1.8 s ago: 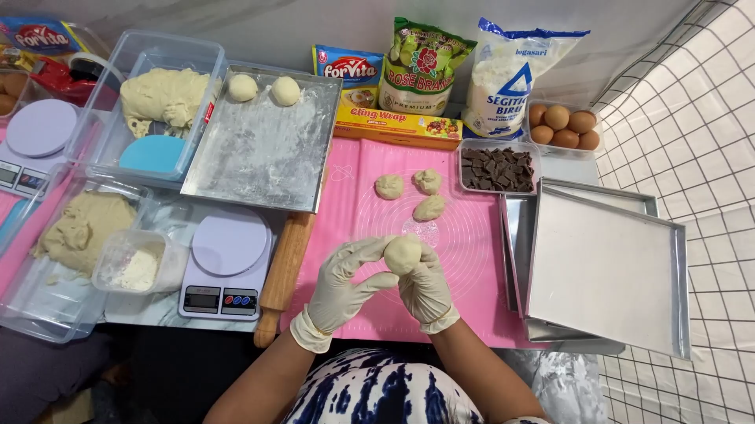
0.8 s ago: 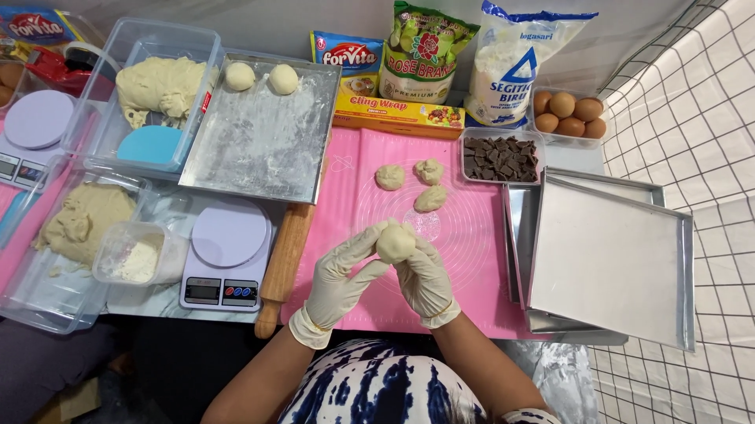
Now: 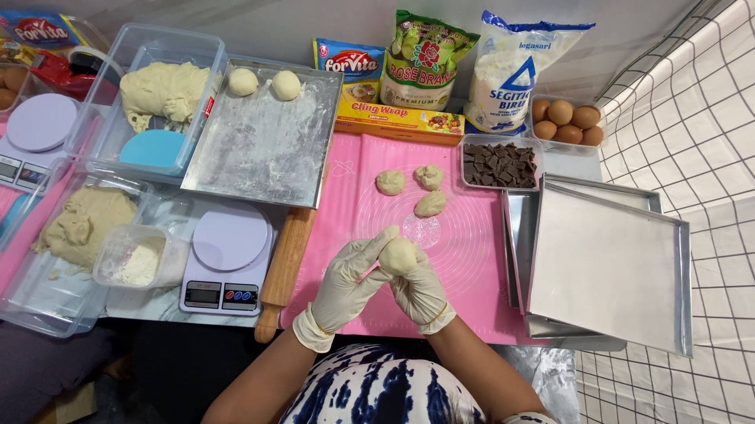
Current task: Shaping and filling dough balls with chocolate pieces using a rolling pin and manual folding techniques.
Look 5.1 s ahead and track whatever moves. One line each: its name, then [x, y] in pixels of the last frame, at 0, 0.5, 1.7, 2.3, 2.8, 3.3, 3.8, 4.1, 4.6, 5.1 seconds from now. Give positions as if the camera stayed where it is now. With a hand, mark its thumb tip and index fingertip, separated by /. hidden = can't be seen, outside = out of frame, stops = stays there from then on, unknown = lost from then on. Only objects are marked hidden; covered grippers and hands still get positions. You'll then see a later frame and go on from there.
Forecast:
smooth round dough ball: [398, 256] [359, 256] [359, 276] [363, 281] [363, 277] [367, 273] [382, 265] [377, 265] [372, 268] [372, 273]
left hand: [395, 270]/[385, 230] [325, 211]/[373, 197] [325, 222]/[384, 213] [333, 223]/[395, 230] [332, 223]/[386, 222] [328, 230]/[366, 204] [352, 223]/[387, 206] [347, 221]/[390, 213] [348, 215]/[396, 227] [343, 215]/[392, 238]
right hand: [396, 253]/[395, 241] [379, 262]/[372, 250] [365, 274]/[357, 197] [410, 269]/[421, 217] [433, 266]/[422, 211] [443, 256]/[407, 200] [443, 243]/[395, 191] [453, 251]/[408, 191] [454, 236]/[386, 198] [401, 231]/[369, 183]

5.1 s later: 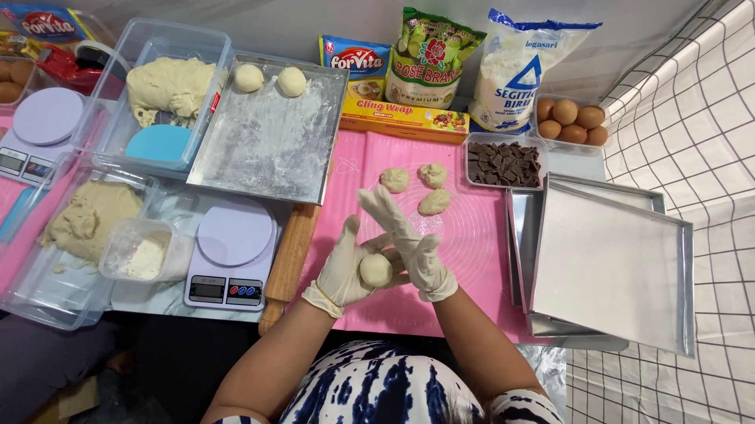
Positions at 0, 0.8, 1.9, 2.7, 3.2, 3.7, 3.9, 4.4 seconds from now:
left hand: [347, 211]/[395, 235] [341, 216]/[388, 213] [349, 215]/[404, 235] [332, 214]/[388, 221] [330, 215]/[390, 210] [349, 217]/[386, 227] [345, 212]/[384, 225] [362, 219]/[400, 240]
right hand: [405, 227]/[373, 180] [418, 245]/[374, 196] [419, 260]/[365, 194] [372, 264]/[359, 209] [443, 257]/[419, 194] [433, 234]/[394, 188] [425, 227]/[381, 186] [435, 230]/[369, 196]

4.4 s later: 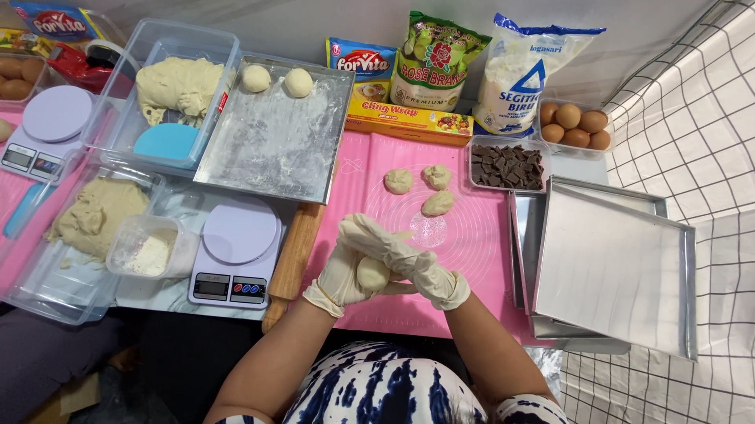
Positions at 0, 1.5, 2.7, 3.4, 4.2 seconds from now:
left hand: [366, 219]/[404, 240] [327, 220]/[386, 216] [343, 232]/[392, 232] [347, 226]/[403, 228] [343, 233]/[390, 238]
right hand: [439, 230]/[373, 196] [460, 247]/[418, 196] [441, 257]/[407, 204] [421, 261]/[399, 207] [421, 252]/[407, 198]

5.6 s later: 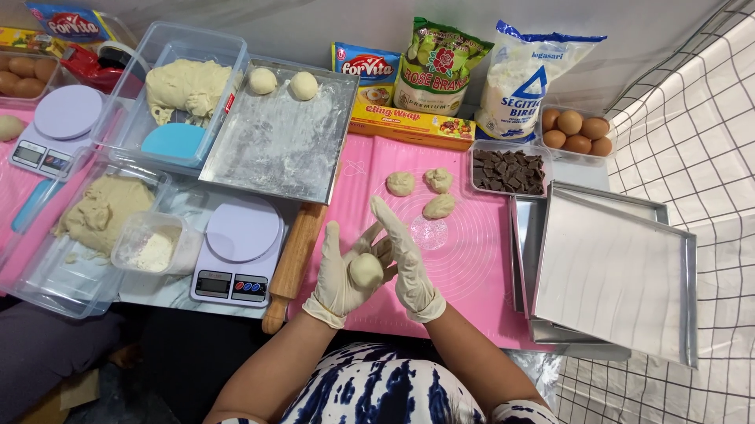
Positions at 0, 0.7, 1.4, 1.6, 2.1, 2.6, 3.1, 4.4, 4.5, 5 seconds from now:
smooth round dough ball: [365, 271] [359, 266] [359, 265] [360, 265] [358, 264] [358, 265] [350, 267] [342, 266] [332, 260] [319, 247]
left hand: [331, 224]/[381, 224] [320, 217]/[383, 210] [322, 216]/[384, 210] [322, 216]/[384, 210] [320, 215]/[383, 209] [319, 215]/[382, 209] [316, 221]/[349, 212] [296, 210]/[353, 200] [286, 209]/[347, 198] [244, 231]/[255, 195]
right hand: [407, 243]/[396, 193] [399, 240]/[408, 192] [430, 244]/[408, 192] [432, 243]/[409, 192] [431, 241]/[409, 190] [426, 240]/[407, 190] [393, 229]/[371, 191] [377, 197]/[325, 189] [386, 207]/[346, 168] [302, 270]/[303, 228]

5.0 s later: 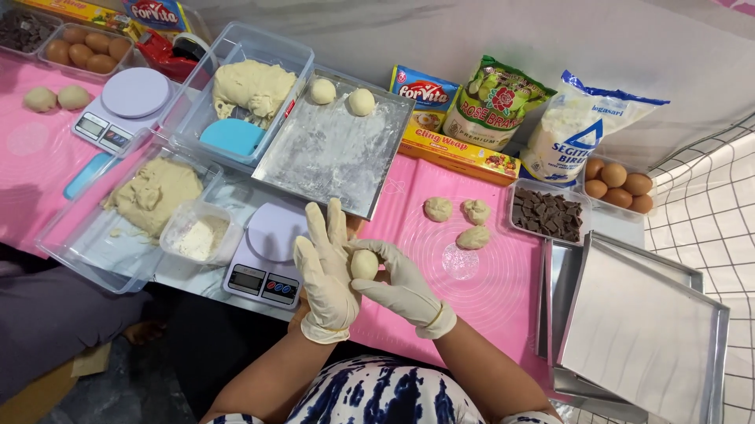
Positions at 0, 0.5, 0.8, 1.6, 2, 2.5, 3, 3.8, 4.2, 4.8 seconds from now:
smooth round dough ball: [365, 265] [406, 131] [400, 106] [394, 110] [395, 112] [391, 110] hidden hidden [396, 110] [396, 110]
left hand: [299, 240]/[311, 205] [268, 271]/[274, 221] [249, 283]/[261, 234] [247, 269]/[268, 225] [251, 266]/[271, 224] [249, 263]/[271, 223] [252, 261]/[273, 223] [254, 259]/[275, 220] [288, 257]/[312, 225] [361, 266]/[381, 245]
right hand: [346, 286]/[350, 244] [396, 150]/[397, 121] [400, 121]/[394, 96] [391, 113]/[391, 81] [397, 126]/[396, 99] [390, 125]/[390, 95] [350, 119]/[362, 93] [352, 110]/[348, 84] [381, 115]/[385, 86] [449, 227]/[457, 208]

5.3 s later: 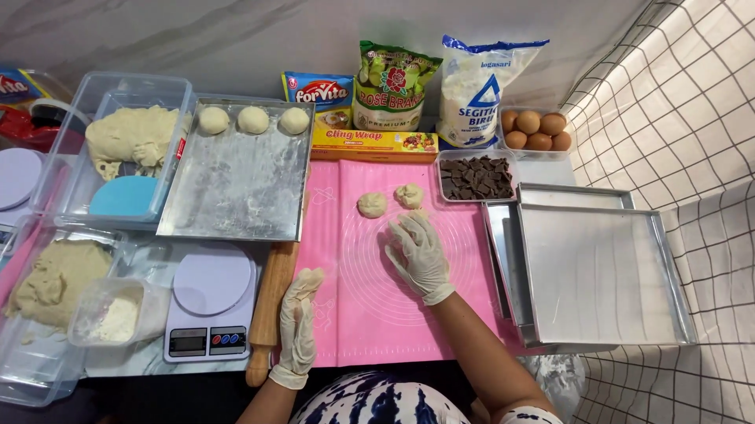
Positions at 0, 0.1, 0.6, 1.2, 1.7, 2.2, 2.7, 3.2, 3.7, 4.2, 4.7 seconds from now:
small lumpy dough piece: [372, 205] [372, 205] [373, 200] [391, 276] [394, 285] [422, 297] [412, 300] [403, 302] [394, 304] [407, 296] [421, 288]
right hand: [389, 243]/[392, 222] [386, 246]/[388, 223] [369, 208]/[362, 201] [381, 280]/[389, 277] [367, 270]/[372, 228] [357, 318]/[352, 263] [358, 276]/[360, 229] [350, 289]/[353, 244] [381, 322]/[381, 296] [385, 317]/[394, 274] [403, 299]/[407, 283]

